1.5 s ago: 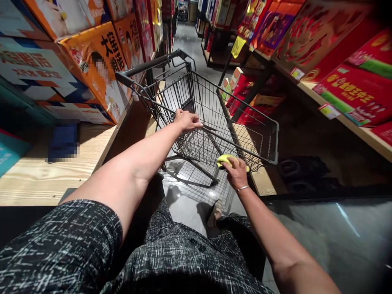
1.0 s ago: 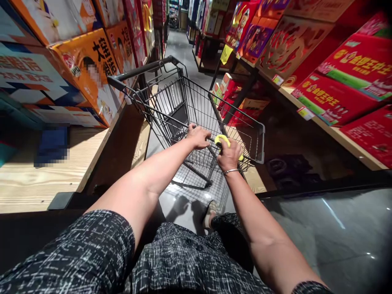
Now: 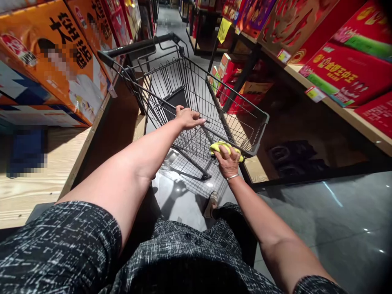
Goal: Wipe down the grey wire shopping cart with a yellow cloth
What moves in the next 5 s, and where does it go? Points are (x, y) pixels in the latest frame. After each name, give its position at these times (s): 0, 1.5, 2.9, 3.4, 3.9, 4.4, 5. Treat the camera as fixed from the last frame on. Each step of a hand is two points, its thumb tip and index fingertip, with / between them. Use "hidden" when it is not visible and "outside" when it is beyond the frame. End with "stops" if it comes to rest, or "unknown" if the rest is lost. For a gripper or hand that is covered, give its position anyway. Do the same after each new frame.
grey wire shopping cart: (193, 110) (187, 108) (185, 108) (183, 109) (182, 109) stops
yellow cloth: (224, 149) (200, 150) (189, 171) (194, 163) (194, 168) (184, 146) (223, 143)
left hand: (205, 120)/(195, 125) (196, 139)/(196, 141) (185, 140)/(177, 142) (183, 140)/(186, 140) unknown
right hand: (218, 157)/(213, 152) (200, 163)/(190, 154) (188, 181)/(181, 180) (194, 169)/(187, 167) (192, 174)/(187, 175) (188, 153)/(179, 148) (223, 155)/(216, 142)

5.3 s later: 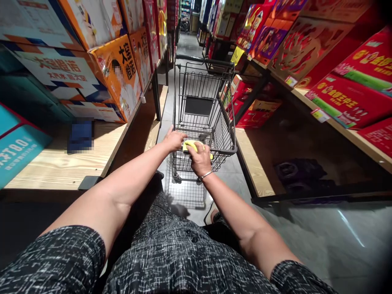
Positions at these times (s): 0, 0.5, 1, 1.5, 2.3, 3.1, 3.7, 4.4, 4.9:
grey wire shopping cart: (201, 117) (198, 117) (199, 117) (197, 117) (198, 115) (196, 115) (191, 113) (192, 112) (194, 110)
yellow cloth: (193, 147) (213, 150) (200, 173) (214, 154) (225, 142) (203, 153) (199, 140) (199, 141) (185, 155)
left hand: (184, 144)/(188, 140) (192, 145)/(187, 149) (191, 146)/(187, 149) (186, 152)/(192, 142) (177, 154)/(183, 137) (176, 151)/(179, 137) (186, 155)/(189, 140) (176, 149)/(186, 138) (169, 144)/(178, 139)
right hand: (195, 154)/(188, 146) (210, 158)/(205, 153) (196, 177)/(191, 177) (210, 162)/(205, 160) (218, 153)/(213, 149) (203, 161)/(195, 159) (205, 146)/(195, 141) (199, 150)/(194, 143) (184, 161)/(181, 160)

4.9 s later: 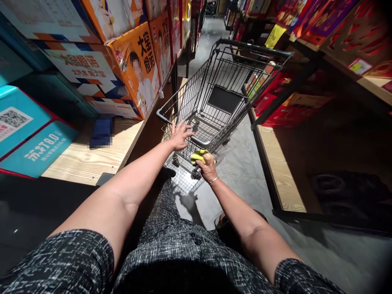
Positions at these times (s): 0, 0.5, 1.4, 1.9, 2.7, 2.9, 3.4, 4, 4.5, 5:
grey wire shopping cart: (216, 106) (215, 106) (213, 106) (214, 106) (231, 119) (233, 120) (236, 126) (234, 127) (232, 128) (236, 128)
yellow cloth: (200, 156) (211, 153) (219, 131) (253, 123) (224, 129) (203, 135) (257, 133) (201, 144) (200, 168) (218, 146)
left hand: (184, 144)/(195, 138) (186, 145)/(195, 135) (208, 152)/(205, 144) (213, 153)/(209, 148) (194, 141)/(194, 143) (191, 141)/(193, 142) (188, 142)/(189, 143) (183, 154)/(193, 139) (182, 154)/(193, 142) (190, 152)/(196, 137)
right hand: (199, 162)/(196, 160) (211, 156)/(207, 155) (222, 145)/(215, 135) (230, 125)/(227, 126) (225, 140)/(218, 131) (205, 144)/(198, 134) (255, 145)/(247, 134) (197, 153)/(189, 147) (197, 173)/(191, 171) (215, 157)/(209, 153)

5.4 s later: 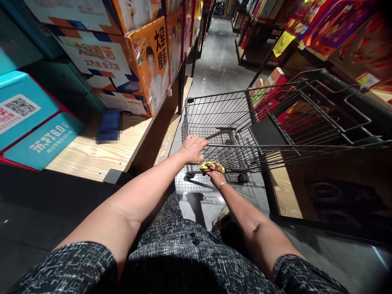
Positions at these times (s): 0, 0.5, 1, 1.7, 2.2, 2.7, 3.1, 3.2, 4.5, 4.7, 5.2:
grey wire shopping cart: (245, 131) (249, 132) (246, 128) (248, 129) (248, 126) (243, 126) (241, 127) (241, 127) (238, 126) stops
yellow cloth: (211, 167) (243, 149) (219, 158) (235, 138) (256, 133) (223, 135) (273, 137) (273, 137) (254, 139) (226, 148) (230, 149)
left hand: (202, 156)/(210, 144) (200, 152)/(206, 145) (193, 145)/(198, 138) (201, 146)/(204, 133) (215, 148)/(215, 138) (204, 144)/(209, 135) (198, 141)/(203, 132) (198, 141)/(203, 132) (198, 138)/(201, 124) (206, 142)/(209, 129) (202, 140)/(205, 131)
right hand: (210, 172)/(203, 173) (242, 155)/(236, 152) (225, 165)/(216, 157) (244, 147)/(234, 136) (243, 144)/(236, 139) (220, 137)/(215, 131) (267, 143)/(276, 130) (267, 143)/(276, 132) (248, 144)/(245, 138) (222, 154)/(216, 151) (228, 153)/(223, 150)

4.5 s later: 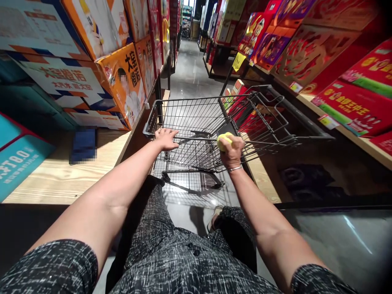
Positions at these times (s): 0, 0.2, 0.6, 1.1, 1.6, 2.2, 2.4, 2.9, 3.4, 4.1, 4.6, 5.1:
yellow cloth: (225, 140) (206, 151) (209, 151) (210, 163) (247, 134) (218, 134) (251, 140) (221, 138) (202, 166) (253, 151) (218, 164) (237, 153)
left hand: (179, 146)/(180, 132) (186, 148)/(188, 136) (183, 147)/(185, 138) (199, 150)/(203, 139) (195, 148)/(200, 138) (189, 142)/(191, 137) (192, 141)/(192, 138) (204, 146)/(213, 134) (224, 140)/(225, 140) stops
right hand: (222, 145)/(219, 140) (203, 157)/(198, 155) (208, 156)/(204, 153) (210, 169)/(205, 166) (236, 144)/(235, 134) (220, 144)/(215, 134) (250, 148)/(249, 138) (220, 145)/(216, 137) (199, 173)/(194, 169) (248, 159)/(245, 150) (220, 170)/(214, 168) unknown

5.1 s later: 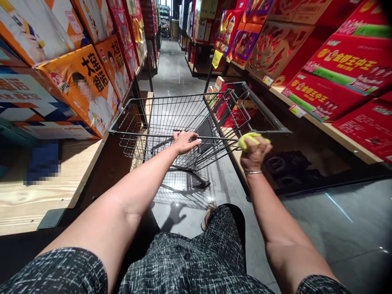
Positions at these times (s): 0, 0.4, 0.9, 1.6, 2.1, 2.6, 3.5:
grey wire shopping cart: (187, 129) (187, 130) (186, 130) (187, 136) (191, 139) (191, 142) (198, 145)
yellow cloth: (216, 150) (232, 134) (284, 131) (284, 149) (298, 173) (304, 156) hidden
left hand: (200, 140)/(199, 138) (200, 140)/(199, 139) (202, 143)/(201, 141) (209, 158)/(209, 143) (231, 169)/(229, 159) (231, 176)/(230, 167) (227, 165)/(219, 166)

